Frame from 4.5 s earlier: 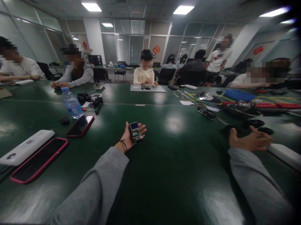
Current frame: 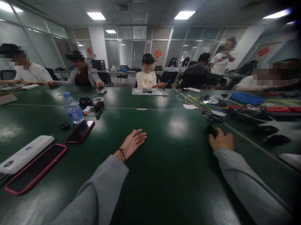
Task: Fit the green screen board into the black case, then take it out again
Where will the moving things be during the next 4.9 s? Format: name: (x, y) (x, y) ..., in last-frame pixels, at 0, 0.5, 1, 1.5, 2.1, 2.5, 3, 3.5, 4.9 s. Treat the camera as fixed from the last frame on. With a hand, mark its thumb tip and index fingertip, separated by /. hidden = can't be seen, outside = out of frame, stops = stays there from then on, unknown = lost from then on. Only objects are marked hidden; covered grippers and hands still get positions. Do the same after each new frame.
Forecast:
green circuit board with small screen: hidden (138, 134) (139, 131) (138, 131) (138, 132) hidden hidden hidden (131, 139)
black case: (162, 138) (138, 136) (143, 135) (139, 133) (139, 134) (135, 139) (134, 139) (134, 140) (142, 134)
left hand: (135, 129)/(141, 130) (130, 128)/(132, 126) (139, 133)/(132, 125) (138, 135)/(132, 124) (139, 136)/(133, 124) (131, 128)/(139, 130) (124, 127)/(138, 128) unknown

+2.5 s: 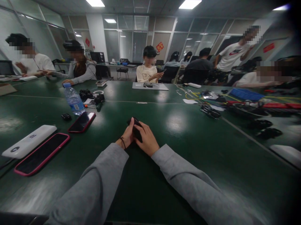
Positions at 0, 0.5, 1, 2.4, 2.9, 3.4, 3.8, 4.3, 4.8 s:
black case: (136, 129) (136, 129) (136, 129) (143, 124) (140, 126) (141, 126) (138, 124) (144, 123) (146, 124)
left hand: (132, 119)/(140, 121) (126, 117)/(139, 119) unknown
right hand: (138, 136)/(137, 124) (134, 138)/(137, 125) (135, 138)/(137, 125) (143, 130)/(146, 120) (141, 132)/(142, 120) (140, 133)/(142, 119) (142, 131)/(143, 119) (151, 126)/(149, 117) (142, 129)/(150, 119)

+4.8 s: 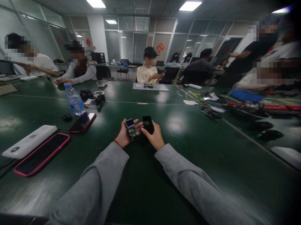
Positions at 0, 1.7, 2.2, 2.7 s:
black case: (148, 125) (238, 140) stops

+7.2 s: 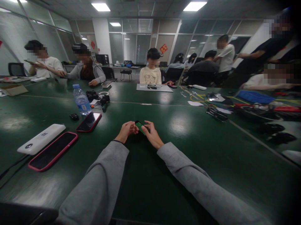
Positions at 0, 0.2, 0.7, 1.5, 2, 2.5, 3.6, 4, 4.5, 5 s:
green circuit board with small screen: (140, 126) (139, 128) (141, 129) (140, 128) (142, 128) (142, 128) hidden hidden (134, 125) (132, 125)
black case: (140, 128) (140, 130) (143, 131) (142, 132) (143, 132) (145, 132) (143, 133) (142, 125) (144, 123) (144, 125)
left hand: (135, 122)/(134, 126) (130, 118)/(130, 124) (135, 123)/(135, 120) (134, 124)/(135, 121) (136, 126)/(136, 123) (136, 128)/(137, 123) (143, 125)/(144, 125) (135, 119)/(141, 122) (130, 119)/(138, 120) (128, 120)/(136, 120)
right hand: (143, 128)/(146, 122) (138, 135)/(142, 124) (139, 136)/(141, 126) (140, 134)/(145, 126) (140, 133)/(146, 124) (140, 133)/(147, 123) (147, 126)/(148, 122) (142, 131)/(145, 121) (144, 129)/(147, 119) (149, 126)/(149, 118)

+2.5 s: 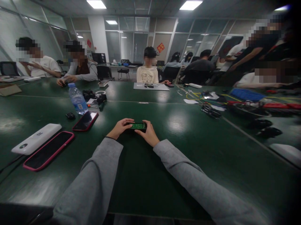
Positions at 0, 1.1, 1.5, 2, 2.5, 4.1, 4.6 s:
green circuit board with small screen: (138, 126) hidden hidden (131, 123) (129, 124) (130, 124) (132, 120)
black case: (139, 128) (137, 129) (134, 121) (137, 119) (138, 121) (238, 135) (238, 135)
left hand: (132, 126)/(133, 121) (139, 123)/(141, 123) (131, 117)/(138, 120) (127, 117)/(134, 118) (124, 118)/(133, 118) (125, 117)/(134, 117) (125, 117)/(137, 118)
right hand: (136, 131)/(143, 121) (143, 124)/(144, 120) (137, 128)/(141, 118) (140, 126)/(143, 117) (145, 123)/(145, 116) unknown

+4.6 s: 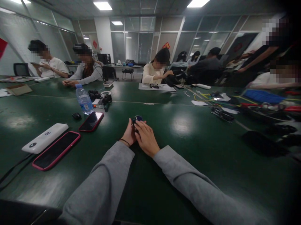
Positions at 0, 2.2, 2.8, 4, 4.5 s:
green circuit board with small screen: (138, 122) (207, 122) (140, 129) (148, 125) (149, 126)
black case: (262, 144) (204, 125) (141, 131) (152, 127) (156, 129)
left hand: (132, 119)/(143, 120) (136, 118)/(144, 118) (134, 117)/(139, 117) (140, 120)/(142, 124) (143, 123)/(144, 119)
right hand: (136, 134)/(133, 124) (194, 122)/(202, 120) (143, 136)/(142, 124) (146, 130)/(153, 122) (148, 132)/(152, 124)

